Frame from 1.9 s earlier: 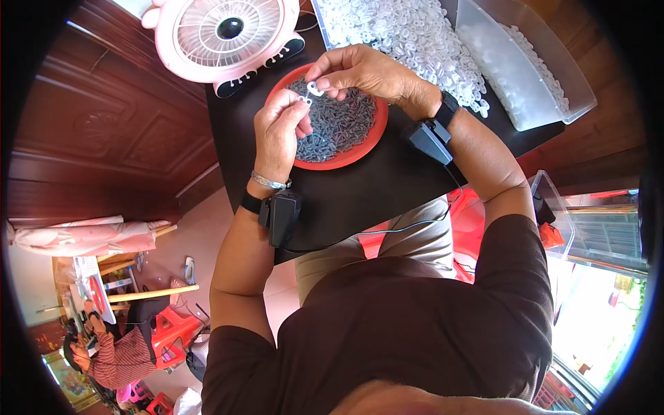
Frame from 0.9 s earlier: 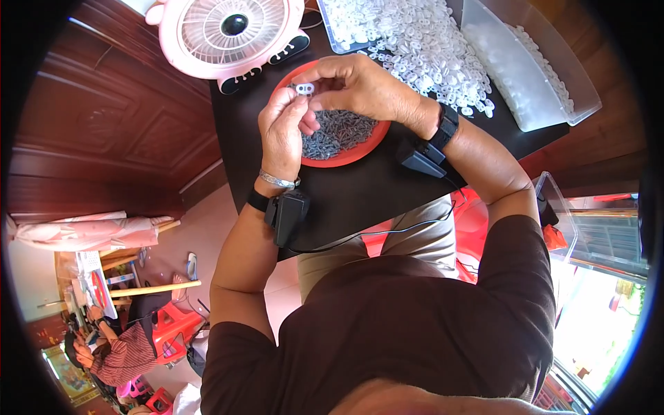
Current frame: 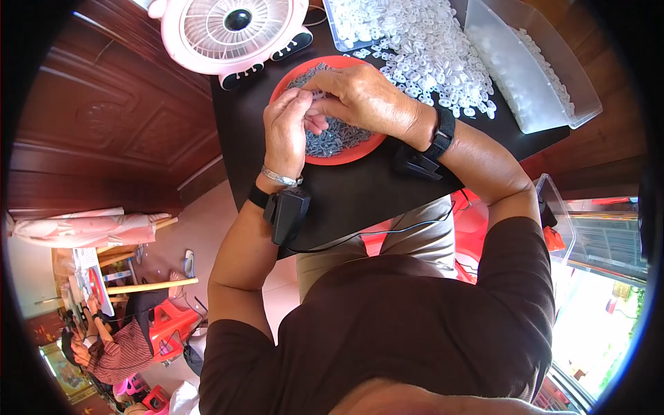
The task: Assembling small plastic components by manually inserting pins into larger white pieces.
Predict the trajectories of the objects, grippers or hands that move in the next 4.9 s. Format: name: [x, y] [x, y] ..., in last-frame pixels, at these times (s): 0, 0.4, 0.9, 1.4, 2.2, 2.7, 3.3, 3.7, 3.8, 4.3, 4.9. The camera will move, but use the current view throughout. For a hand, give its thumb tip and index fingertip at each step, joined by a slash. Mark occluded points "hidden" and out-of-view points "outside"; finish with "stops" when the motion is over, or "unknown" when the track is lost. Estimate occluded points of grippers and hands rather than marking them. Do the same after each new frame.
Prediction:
small white plastic piece: hidden hidden hidden hidden [323, 94] [311, 89] [303, 89] [310, 88] [308, 89] [305, 89] [328, 102]
left hand: [303, 91]/[318, 95] [301, 94]/[316, 102] [295, 86]/[312, 93] [299, 90]/[314, 98] [309, 91]/[328, 99] [299, 88]/[311, 94] [302, 90]/[310, 99] [304, 89]/[313, 97] [303, 89]/[312, 97] [302, 88]/[312, 97] [325, 104]/[326, 108]
right hand: [317, 110]/[311, 92] [314, 106]/[310, 95] outside [386, 56]/[387, 50] [326, 86]/[322, 86] [318, 100]/[308, 83] [337, 110]/[329, 97] [336, 109]/[336, 102] [335, 106]/[336, 99] [323, 81]/[329, 83] [321, 93]/[328, 97]

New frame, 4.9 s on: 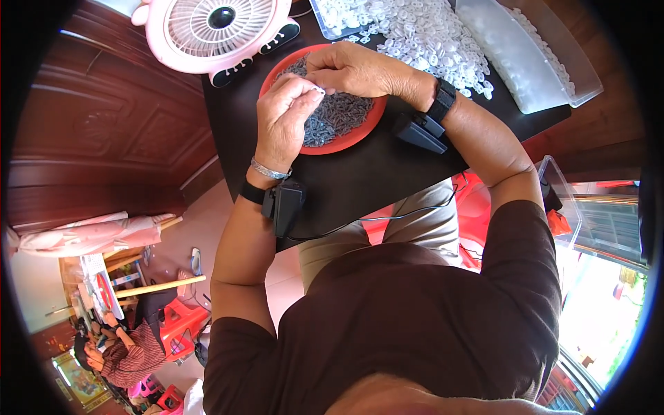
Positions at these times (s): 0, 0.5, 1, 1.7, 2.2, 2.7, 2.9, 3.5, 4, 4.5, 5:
small white plastic piece: [319, 90] [302, 82] [282, 77] [286, 79] [316, 94] [306, 86] [304, 83] [308, 86] [306, 86] [307, 87] [311, 90]
left hand: [315, 93]/[317, 97] [300, 84]/[306, 87] [277, 78]/[287, 81] [281, 79]/[293, 84] [313, 95]/[312, 97] [304, 87]/[310, 94] [301, 86]/[308, 94] [306, 89]/[307, 96] [304, 89]/[307, 96] [305, 89]/[308, 99] [309, 91]/[310, 97]
right hand: [311, 82]/[319, 86] [317, 86]/[319, 83] [330, 105]/[328, 98] [317, 79]/[314, 75] [320, 87]/[325, 91] [312, 82]/[316, 79] [313, 69]/[318, 72] [316, 77]/[322, 78] [315, 76]/[320, 76] [319, 76]/[323, 74] [314, 84]/[319, 81]

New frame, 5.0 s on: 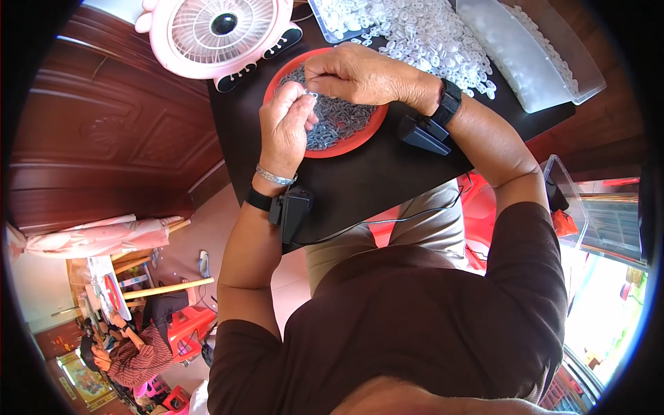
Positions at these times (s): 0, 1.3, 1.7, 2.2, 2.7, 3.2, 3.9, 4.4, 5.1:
small white plastic piece: [312, 95] [290, 88] [291, 89] [294, 90] [299, 86] [296, 87] [291, 85] [300, 88] [301, 90]
left hand: [311, 97]/[312, 102] [286, 90]/[295, 97] unknown
right hand: [315, 89]/[320, 86] [388, 16]/[384, 11] [393, 24]/[390, 18] [357, 25]/[354, 25] [312, 77]/[308, 76] [315, 99]/[311, 91] [314, 79]/[308, 77] [312, 73]/[306, 70] [308, 79]/[302, 75]

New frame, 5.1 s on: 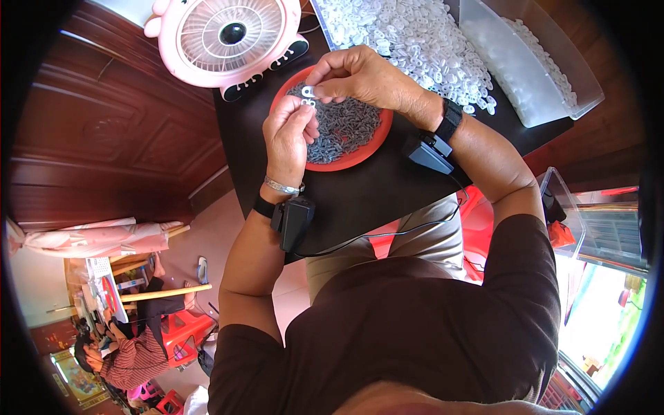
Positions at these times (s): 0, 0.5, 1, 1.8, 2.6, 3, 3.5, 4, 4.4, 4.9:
small white plastic piece: [308, 103] [307, 102] [307, 105] [306, 99] [305, 99] [308, 106] [313, 106] [377, 23] hidden hidden
small white plastic piece: [308, 91] [307, 96] [308, 90] [306, 97] [305, 97] [308, 105] [313, 105] [377, 22] hidden hidden
left hand: [307, 105]/[314, 113] [307, 105]/[310, 114] [308, 107]/[311, 116] [306, 106]/[311, 114] [304, 102]/[313, 110] [295, 100]/[308, 108] [299, 102]/[312, 109] [287, 100]/[303, 104] [293, 99]/[307, 104] [298, 98]/[310, 105]
right hand: [316, 92]/[310, 88] [316, 98]/[310, 93] [316, 91]/[308, 86] [315, 112]/[306, 98] [315, 120]/[305, 100] [313, 120]/[302, 97] [315, 117]/[308, 106] [364, 29]/[364, 14] [384, 19]/[385, 13] [386, 58]/[382, 58]

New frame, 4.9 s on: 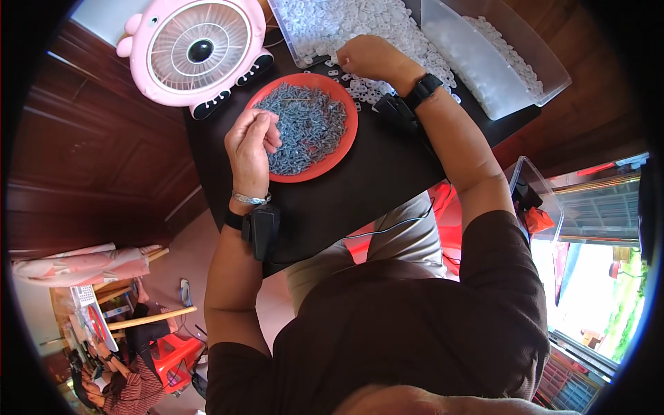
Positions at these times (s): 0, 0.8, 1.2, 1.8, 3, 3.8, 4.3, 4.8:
small white plastic piece: hidden [274, 115] [264, 112] [251, 109] [268, 110] [283, 116] [279, 113] [277, 113]
left hand: [264, 113]/[276, 118] [268, 115]/[279, 116] [271, 116]/[283, 120] [249, 109]/[259, 118] [266, 112]/[276, 123] [281, 119]/[290, 124] [276, 115]/[287, 123] [276, 115]/[288, 121]
right hand: [349, 67]/[345, 66] [283, 126]/[273, 110] [287, 123]/[270, 112] [306, 131]/[303, 123] [289, 104]/[303, 110] [286, 114]/[293, 119] [287, 101]/[289, 103] [283, 109]/[284, 109]

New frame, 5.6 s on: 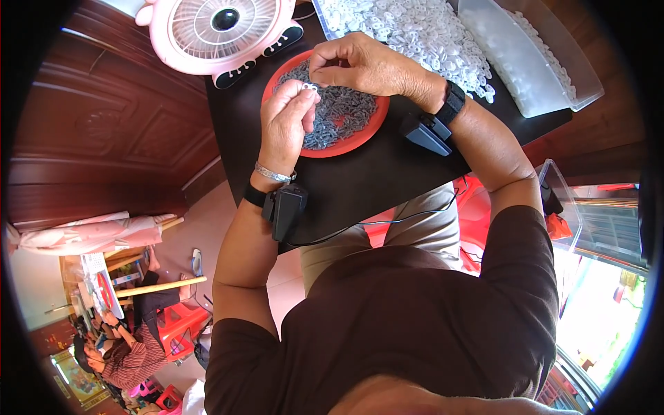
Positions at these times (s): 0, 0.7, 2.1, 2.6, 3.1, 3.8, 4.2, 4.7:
small white plastic piece: [310, 87] [310, 88] [299, 87] [290, 82] [288, 82] [289, 82] [292, 84] [298, 85]
small white plastic piece: hidden hidden [339, 33] [305, 83] [301, 87] [306, 84] [305, 79] [304, 73]
left hand: [312, 89]/[319, 101] [310, 90]/[318, 102] [296, 88]/[308, 99] [284, 85]/[300, 91] [280, 84]/[295, 92] [283, 85]/[297, 93] [287, 86]/[300, 93] [296, 87]/[308, 95]
right hand: [317, 79]/[320, 79] [317, 82]/[317, 81] [345, 35]/[346, 31] [311, 77]/[301, 72] [309, 91]/[302, 84] [311, 87]/[302, 83] [310, 91]/[306, 88] [312, 74]/[303, 70]

